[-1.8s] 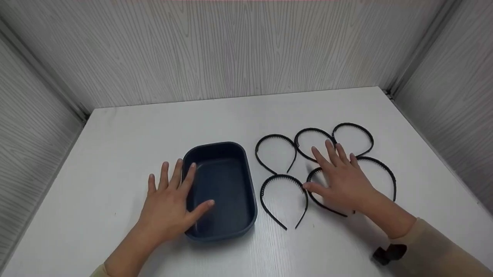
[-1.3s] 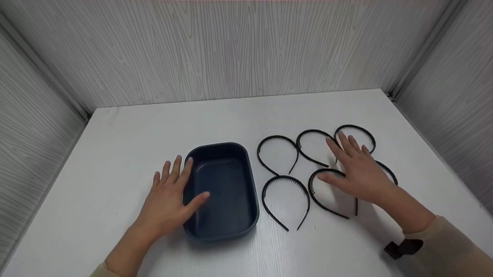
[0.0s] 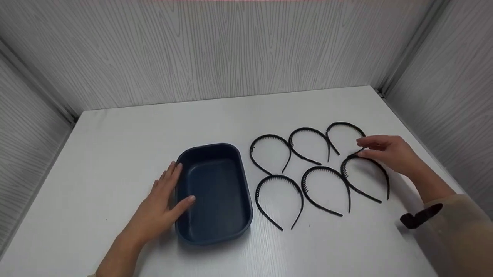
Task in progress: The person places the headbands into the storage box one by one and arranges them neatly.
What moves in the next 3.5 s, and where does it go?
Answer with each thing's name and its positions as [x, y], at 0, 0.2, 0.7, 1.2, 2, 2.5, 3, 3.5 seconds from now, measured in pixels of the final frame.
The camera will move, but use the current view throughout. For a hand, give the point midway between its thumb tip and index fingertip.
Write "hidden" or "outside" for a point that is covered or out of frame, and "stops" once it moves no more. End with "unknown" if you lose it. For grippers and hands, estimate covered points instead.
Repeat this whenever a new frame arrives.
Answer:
black toothed headband: [366, 176] [366, 176] [366, 177] [366, 179] [369, 180] [369, 177] [340, 163] [301, 158]
right hand: [354, 144] [354, 147] [348, 152] [344, 157] [346, 160] [349, 152] [324, 137] [291, 131]

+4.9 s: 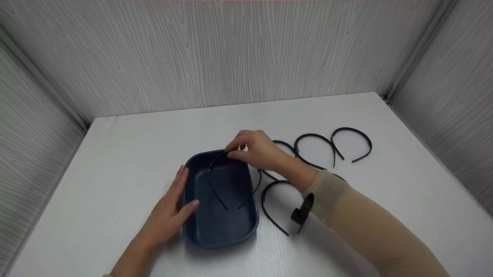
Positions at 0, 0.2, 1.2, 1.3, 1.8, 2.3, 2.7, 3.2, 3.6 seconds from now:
black toothed headband: [235, 178] [228, 181] [219, 191] [219, 193] [219, 198] [220, 202] stops
right hand: [223, 150] [216, 153] [204, 163] [203, 165] [202, 171] [204, 175] [206, 177] [203, 170] [231, 141]

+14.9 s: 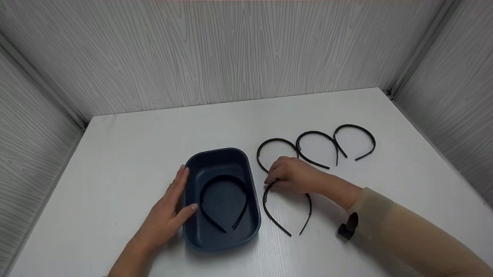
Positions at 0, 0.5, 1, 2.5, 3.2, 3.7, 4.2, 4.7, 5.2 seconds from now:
black toothed headband: [287, 205] [287, 206] [288, 205] [293, 195] [272, 180] [244, 178] [229, 181] [227, 184] [225, 189]
right hand: [265, 183] [266, 185] [265, 184] [270, 173] [249, 156] [222, 153] [207, 155] [204, 159] [203, 164]

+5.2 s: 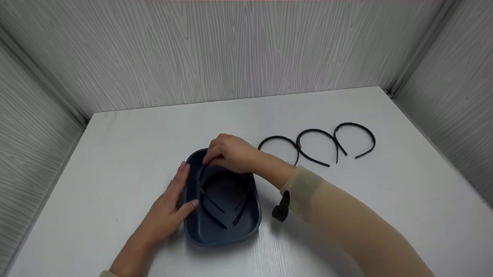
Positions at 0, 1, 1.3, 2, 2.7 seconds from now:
black toothed headband: [226, 185] [224, 194] [224, 196] stops
right hand: [204, 160] [203, 169] [202, 171] [202, 175] [203, 175]

